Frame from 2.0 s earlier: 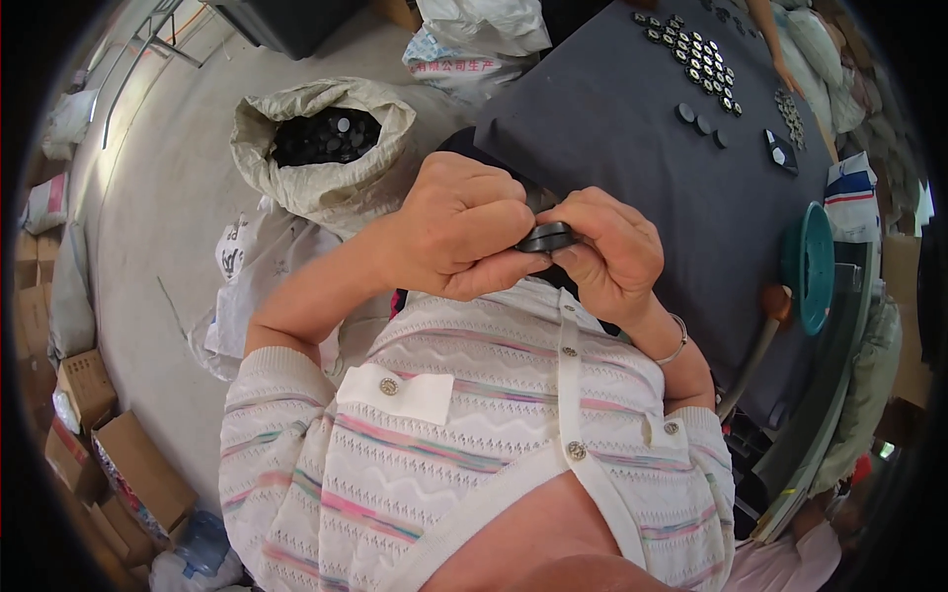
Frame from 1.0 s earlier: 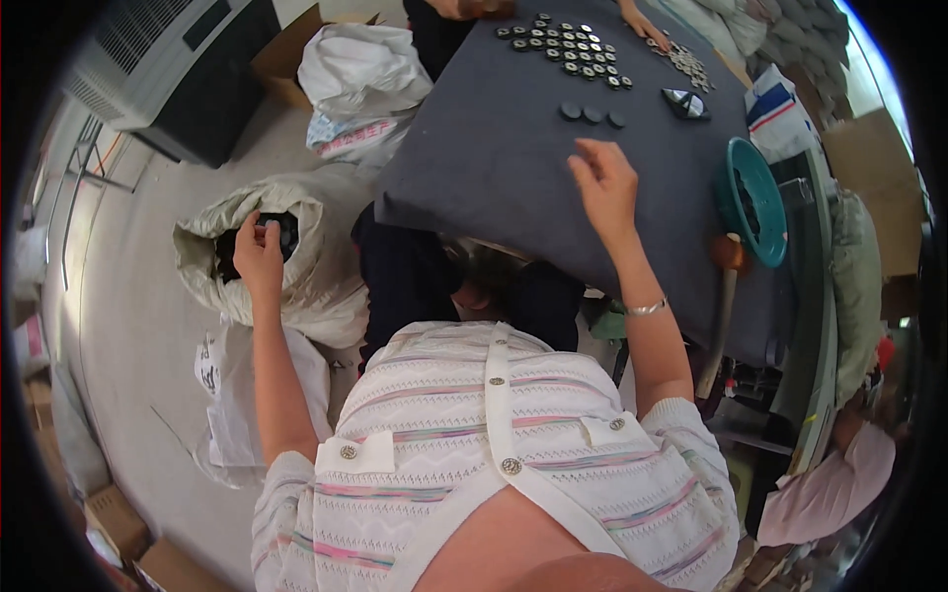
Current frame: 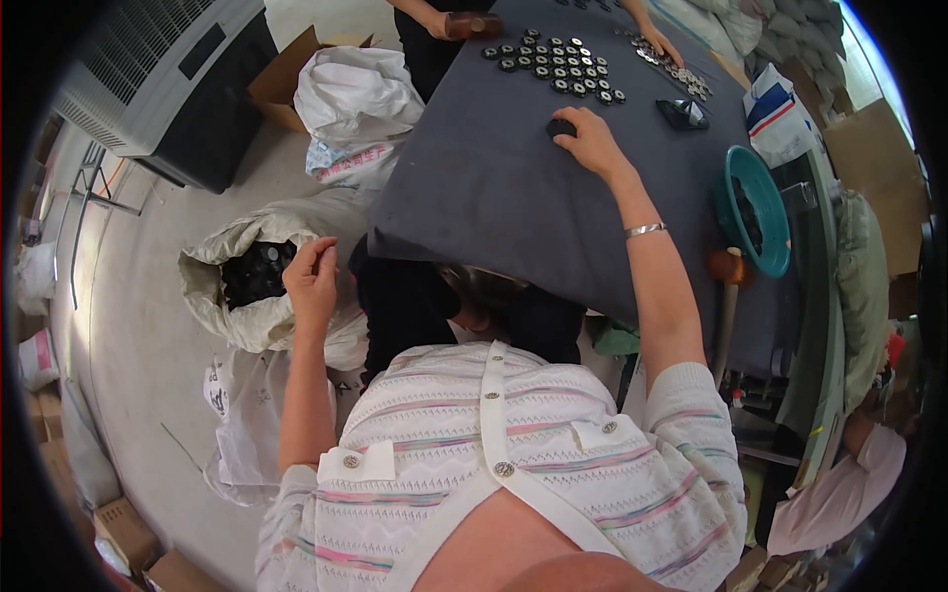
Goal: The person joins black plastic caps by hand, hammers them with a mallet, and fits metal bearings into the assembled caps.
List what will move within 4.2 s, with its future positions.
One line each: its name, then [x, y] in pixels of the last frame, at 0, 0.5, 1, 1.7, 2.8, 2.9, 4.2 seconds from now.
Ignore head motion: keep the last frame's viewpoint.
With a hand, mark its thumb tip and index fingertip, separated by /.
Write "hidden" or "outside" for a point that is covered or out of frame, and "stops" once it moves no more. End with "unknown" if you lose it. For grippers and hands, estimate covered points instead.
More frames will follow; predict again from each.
three black capped discs: [563, 129] [479, 194] [304, 270] hidden hidden hidden hidden
left hand: [330, 250]/[333, 242] [413, 214]/[435, 207] [295, 250]/[306, 241] [295, 262]/[278, 260] unknown
right hand: [559, 137]/[555, 117] [478, 214]/[463, 182] [453, 255]/[432, 223] [538, 232]/[533, 217] [642, 232]/[645, 226] [643, 231]/[646, 226] [628, 223]/[634, 225]

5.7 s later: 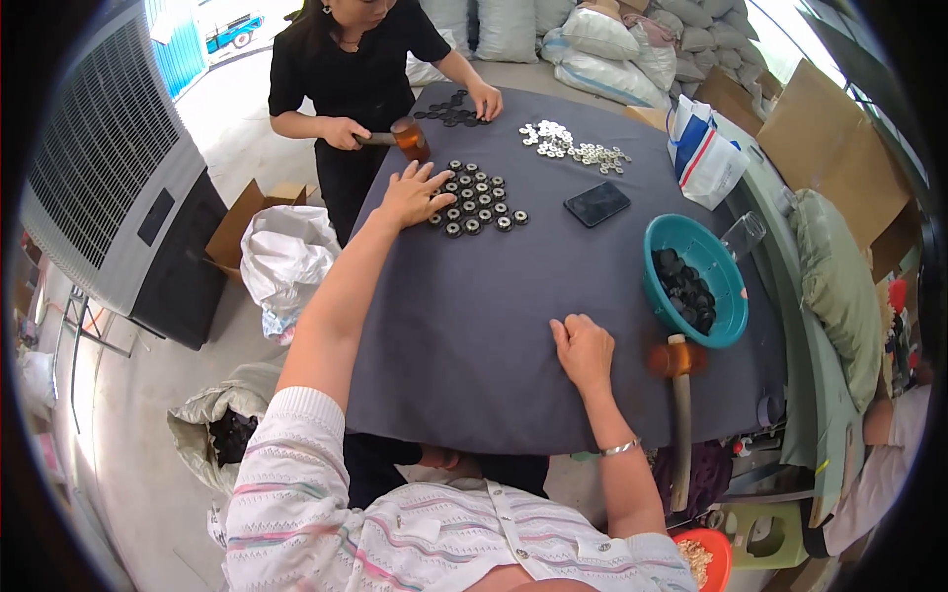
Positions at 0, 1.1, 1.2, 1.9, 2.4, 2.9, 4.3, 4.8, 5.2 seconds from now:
teal plastic basin: [695, 281] [695, 281] [695, 281] [695, 281] [695, 281] [686, 264] [667, 256] [668, 254] [665, 262]
handful of black plastic caps: hidden hidden hidden hidden hidden hidden [644, 266] [651, 269] [646, 243]
left hand: [451, 198]/[449, 172] [434, 227]/[425, 197] [441, 248]/[433, 215] [531, 293]/[528, 248] [527, 348]/[531, 302] [538, 354]/[542, 322] [637, 285]/[648, 272] [661, 275]/[665, 266] [658, 228]/[654, 212]
right hand: [556, 322]/[571, 335] [555, 314]/[567, 327] [557, 313]/[569, 326] [582, 302]/[590, 321] [604, 306]/[612, 315] [723, 314]/[728, 318] [704, 313]/[708, 317] [704, 310]/[709, 314] [702, 297]/[716, 310]

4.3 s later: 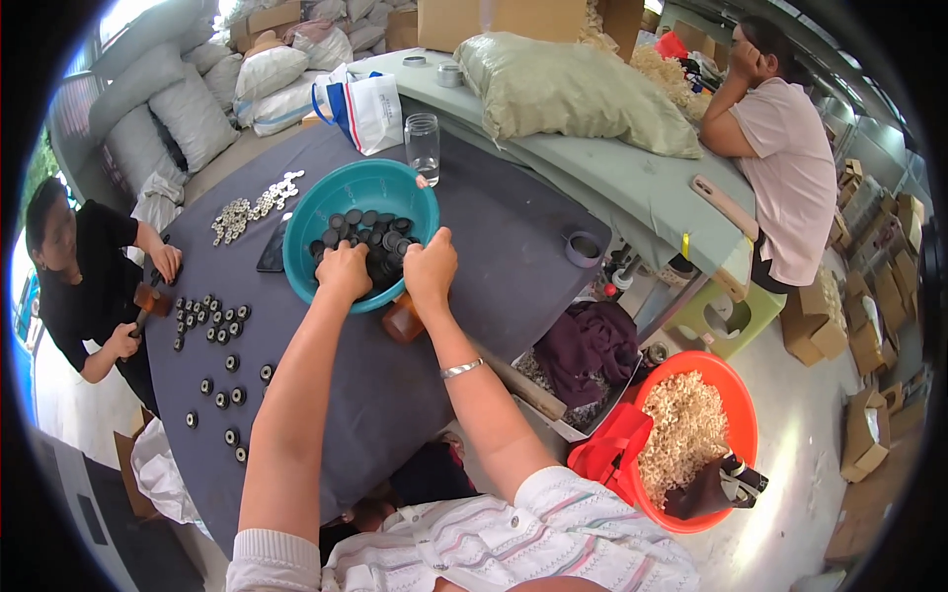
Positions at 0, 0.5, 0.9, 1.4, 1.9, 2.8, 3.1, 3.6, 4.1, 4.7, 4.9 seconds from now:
handful of black plastic caps: [353, 255] [352, 255] [318, 247] [297, 337] [220, 425] [226, 434] [227, 435] [226, 439] [242, 452] [229, 438] [230, 437]
black cap with bearing: [297, 366] [297, 366] [297, 366] [297, 366] [297, 366] [297, 366] [304, 359] [304, 358] [299, 352] [294, 345] [294, 345]
left hand: [359, 275]/[362, 255] [364, 251]/[363, 241] [311, 228]/[305, 216] [285, 322]/[280, 313] [205, 419]/[198, 406] [214, 429]/[206, 414] [214, 428]/[207, 414] [214, 433]/[206, 417] [236, 450]/[236, 430] [215, 430]/[213, 413] [214, 427]/[212, 412]
right hand: [423, 244]/[433, 242] [421, 241]/[432, 239] [408, 234]/[436, 229] [328, 316]/[329, 299] [362, 360]/[355, 341] [316, 361]/[303, 341] [314, 356]/[299, 343] [313, 359]/[307, 346] [242, 423]/[222, 414] [340, 390]/[312, 375] [310, 428]/[294, 412]

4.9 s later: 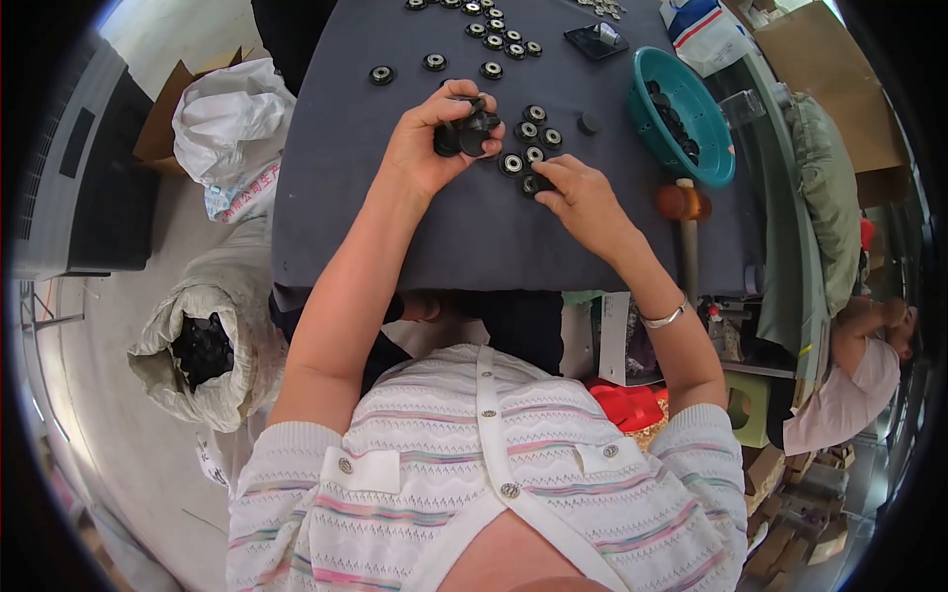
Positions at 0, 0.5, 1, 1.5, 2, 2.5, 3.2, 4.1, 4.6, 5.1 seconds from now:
handful of black plastic caps: [465, 130] [468, 129] [488, 174] [474, 190] [443, 212] [451, 209] [456, 209] [445, 202] [446, 210] [439, 202]
black cap with bearing: [532, 184] [522, 180] [556, 187] [589, 196] stops
black cap with bearing: [535, 154] [535, 154] [535, 154] [535, 154] [530, 159] [512, 156] [502, 215] stops
left hand: [461, 104]/[470, 90] [465, 103]/[474, 89] [492, 137]/[497, 132] [501, 186]/[493, 177] [451, 174]/[455, 172] [458, 173]/[463, 168] [462, 166]/[476, 176] [448, 157]/[463, 171] [452, 164]/[473, 180] [440, 156]/[469, 170]
right hand: [541, 197]/[538, 170] [523, 192]/[531, 181] [530, 191]/[540, 167] [495, 220]/[500, 201] [523, 175]/[526, 148] [514, 164]/[510, 143] [485, 186]/[487, 161] [468, 172]/[454, 154] [482, 183]/[450, 161] [468, 163]/[450, 152]

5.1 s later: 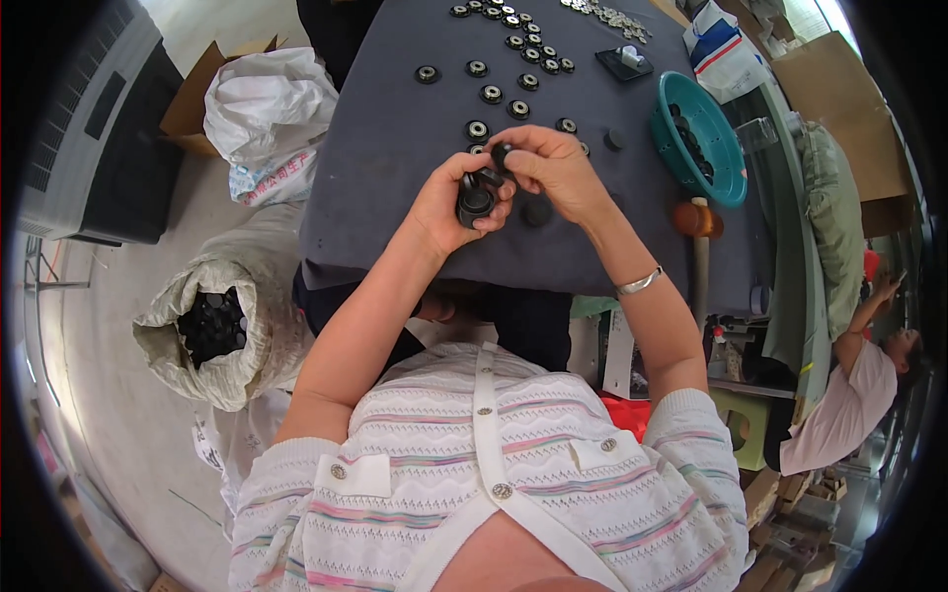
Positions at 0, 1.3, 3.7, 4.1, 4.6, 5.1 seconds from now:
black cap with bearing: [581, 150] [581, 150] [606, 168] [609, 169] [612, 170] hidden
right hand: [507, 163]/[490, 152] [570, 206]/[580, 184] [604, 177]/[612, 163] [573, 124]/[562, 111] [520, 169]/[514, 150] [565, 181]/[565, 161]

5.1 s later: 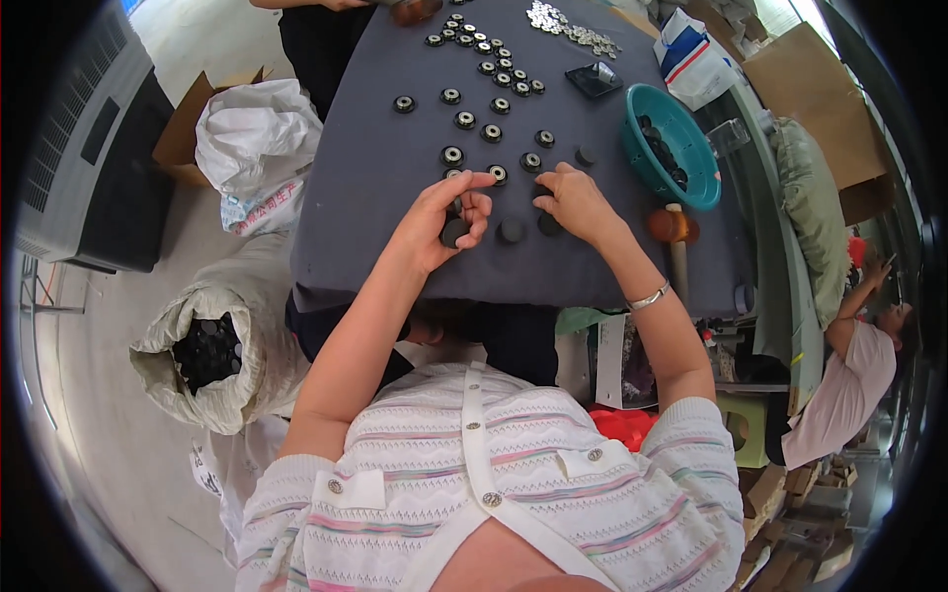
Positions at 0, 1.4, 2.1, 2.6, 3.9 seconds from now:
left hand: [465, 170]/[490, 182] [454, 162]/[486, 182] [446, 161]/[491, 177] [447, 164]/[491, 180] [430, 160]/[469, 181]
right hand: [541, 199]/[540, 180] [489, 180]/[487, 163] [544, 164]/[540, 143] [533, 169]/[529, 153] [507, 184]/[503, 162]

